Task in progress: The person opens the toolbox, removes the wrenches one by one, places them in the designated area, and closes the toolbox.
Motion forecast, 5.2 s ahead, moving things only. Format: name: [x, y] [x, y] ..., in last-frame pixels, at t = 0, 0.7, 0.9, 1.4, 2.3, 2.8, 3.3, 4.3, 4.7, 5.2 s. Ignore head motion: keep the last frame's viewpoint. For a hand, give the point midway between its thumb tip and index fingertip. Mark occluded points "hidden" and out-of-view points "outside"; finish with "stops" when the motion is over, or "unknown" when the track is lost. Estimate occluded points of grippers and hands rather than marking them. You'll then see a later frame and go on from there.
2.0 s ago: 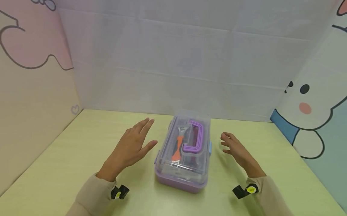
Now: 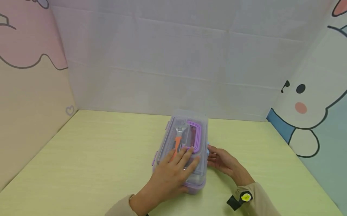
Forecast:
purple toolbox with clear lid: [181, 154] [182, 154] [181, 153] [181, 154] [182, 154] [182, 149] [181, 149] [181, 147] [179, 148] [176, 147]
left hand: [194, 176] [194, 176] [194, 175] [194, 174] [194, 174] [198, 166] [196, 167] [178, 148] [154, 135] [134, 128]

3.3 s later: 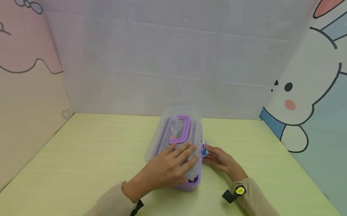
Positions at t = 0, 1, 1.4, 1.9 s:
left hand: [191, 170] [172, 152] [148, 141] [128, 135]

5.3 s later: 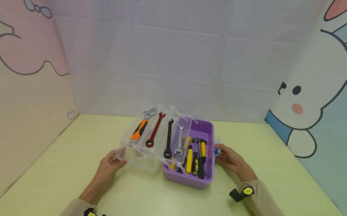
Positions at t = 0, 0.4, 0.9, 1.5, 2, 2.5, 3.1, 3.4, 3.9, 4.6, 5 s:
right hand: [213, 146] [214, 146] [214, 146] [215, 145] [223, 134] [211, 129] [192, 127] [182, 129] [177, 133] [179, 137] [181, 138]

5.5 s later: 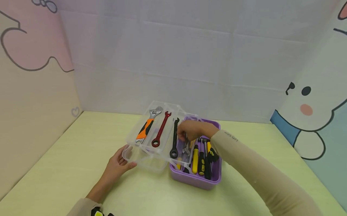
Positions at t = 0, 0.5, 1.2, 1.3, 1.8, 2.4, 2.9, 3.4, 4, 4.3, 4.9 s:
silver open-end wrench: [187, 140] [186, 140] [190, 135] [191, 133] [202, 132] [220, 136] [231, 142] [238, 147] [244, 150] [246, 152] [246, 155]
right hand: [188, 138] [188, 140] [190, 135] [191, 134] [201, 134] [219, 136] [229, 143] [237, 148] [242, 152] [242, 154] [243, 156]

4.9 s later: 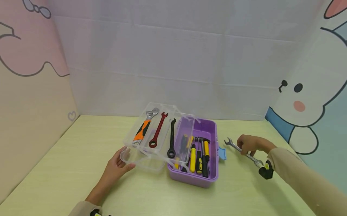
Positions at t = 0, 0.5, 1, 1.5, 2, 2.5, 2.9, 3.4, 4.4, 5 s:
silver open-end wrench: [243, 152] [238, 155] stops
right hand: [240, 153] [235, 155] [236, 157] [237, 156] [236, 157] [236, 157] [238, 155] [234, 148] [225, 138] [213, 132]

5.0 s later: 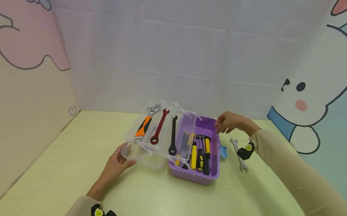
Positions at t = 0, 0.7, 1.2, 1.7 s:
right hand: [215, 130] [205, 126] [199, 124] [189, 125]

